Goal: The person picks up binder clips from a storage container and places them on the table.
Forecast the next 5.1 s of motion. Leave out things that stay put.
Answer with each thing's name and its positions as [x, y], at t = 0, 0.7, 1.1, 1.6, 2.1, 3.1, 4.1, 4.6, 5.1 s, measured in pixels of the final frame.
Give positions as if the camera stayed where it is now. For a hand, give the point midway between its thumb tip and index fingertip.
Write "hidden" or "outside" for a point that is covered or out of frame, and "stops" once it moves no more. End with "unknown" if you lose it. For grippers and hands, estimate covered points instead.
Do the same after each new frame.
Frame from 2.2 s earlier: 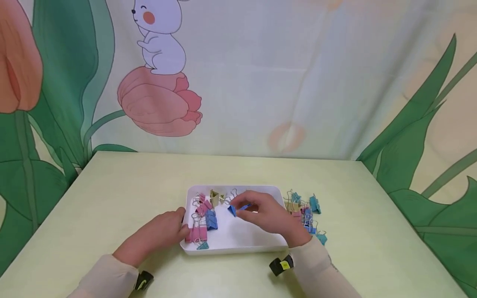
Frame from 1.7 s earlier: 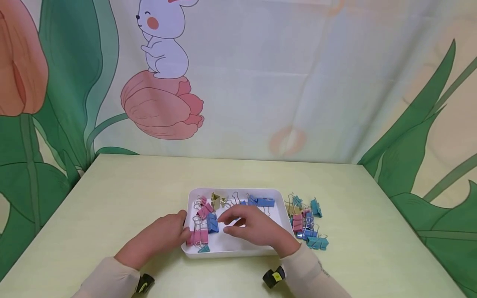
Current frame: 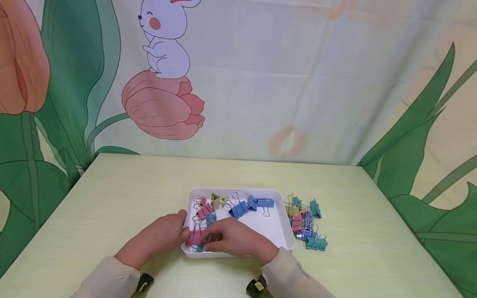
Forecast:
small teal binder clip: [200, 248] [195, 248] [196, 248] [198, 249] [203, 248] [231, 212] [276, 188] [291, 192] [301, 196]
right hand: [201, 235] [195, 237] [196, 238] [199, 237] [202, 235] [229, 203] [269, 183] [281, 186] [291, 189]

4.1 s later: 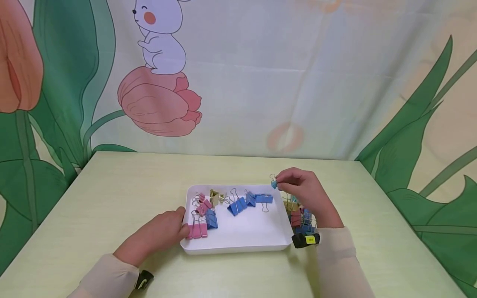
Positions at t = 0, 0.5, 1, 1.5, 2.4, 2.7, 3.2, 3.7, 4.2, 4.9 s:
small teal binder clip: [274, 184] [289, 188] [300, 192] [305, 200] [306, 206] stops
right hand: [267, 179] [280, 182] [289, 185] [293, 190] [293, 196] [294, 196] [293, 193] [285, 188] [273, 183] [246, 185]

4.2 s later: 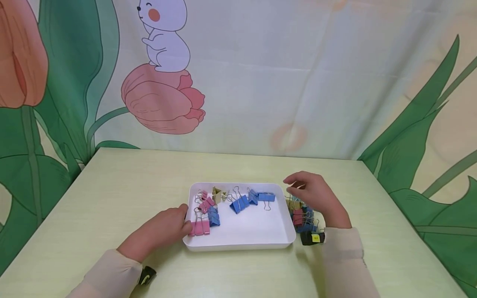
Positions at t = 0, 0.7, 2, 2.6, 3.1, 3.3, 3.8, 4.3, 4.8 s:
right hand: [275, 182] [249, 184] [217, 204] [210, 205] [205, 205] [204, 206] stops

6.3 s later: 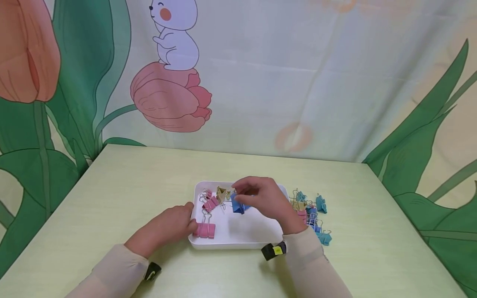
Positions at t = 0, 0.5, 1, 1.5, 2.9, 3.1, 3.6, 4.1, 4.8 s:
large blue binder clip: [238, 204] [249, 192] [267, 183] [283, 180] [310, 180] [311, 182] [312, 186] [313, 193] [311, 199]
right hand: [230, 189] [244, 178] [262, 170] [276, 167] [302, 166] [302, 168] [302, 172] [302, 177] [300, 182]

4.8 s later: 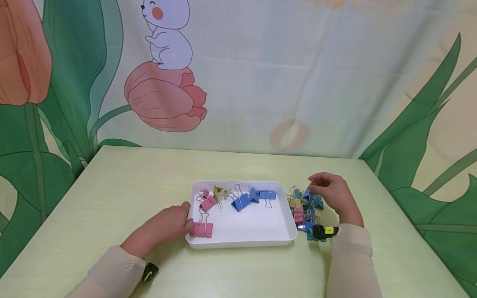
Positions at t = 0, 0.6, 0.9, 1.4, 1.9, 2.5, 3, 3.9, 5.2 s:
right hand: [297, 179] [296, 182] [296, 183] [295, 186] [297, 185] [295, 178] [289, 176] [270, 178] [243, 188]

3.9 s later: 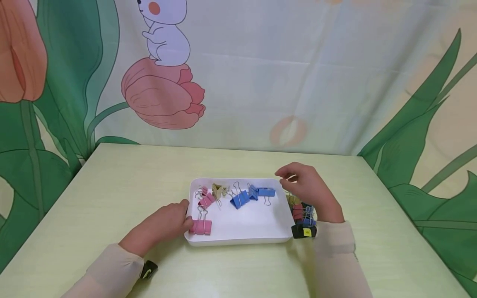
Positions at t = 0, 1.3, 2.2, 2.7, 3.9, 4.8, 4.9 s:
right hand: [269, 175] [242, 186] [228, 195] [219, 200] [202, 211] [196, 211] [196, 212]

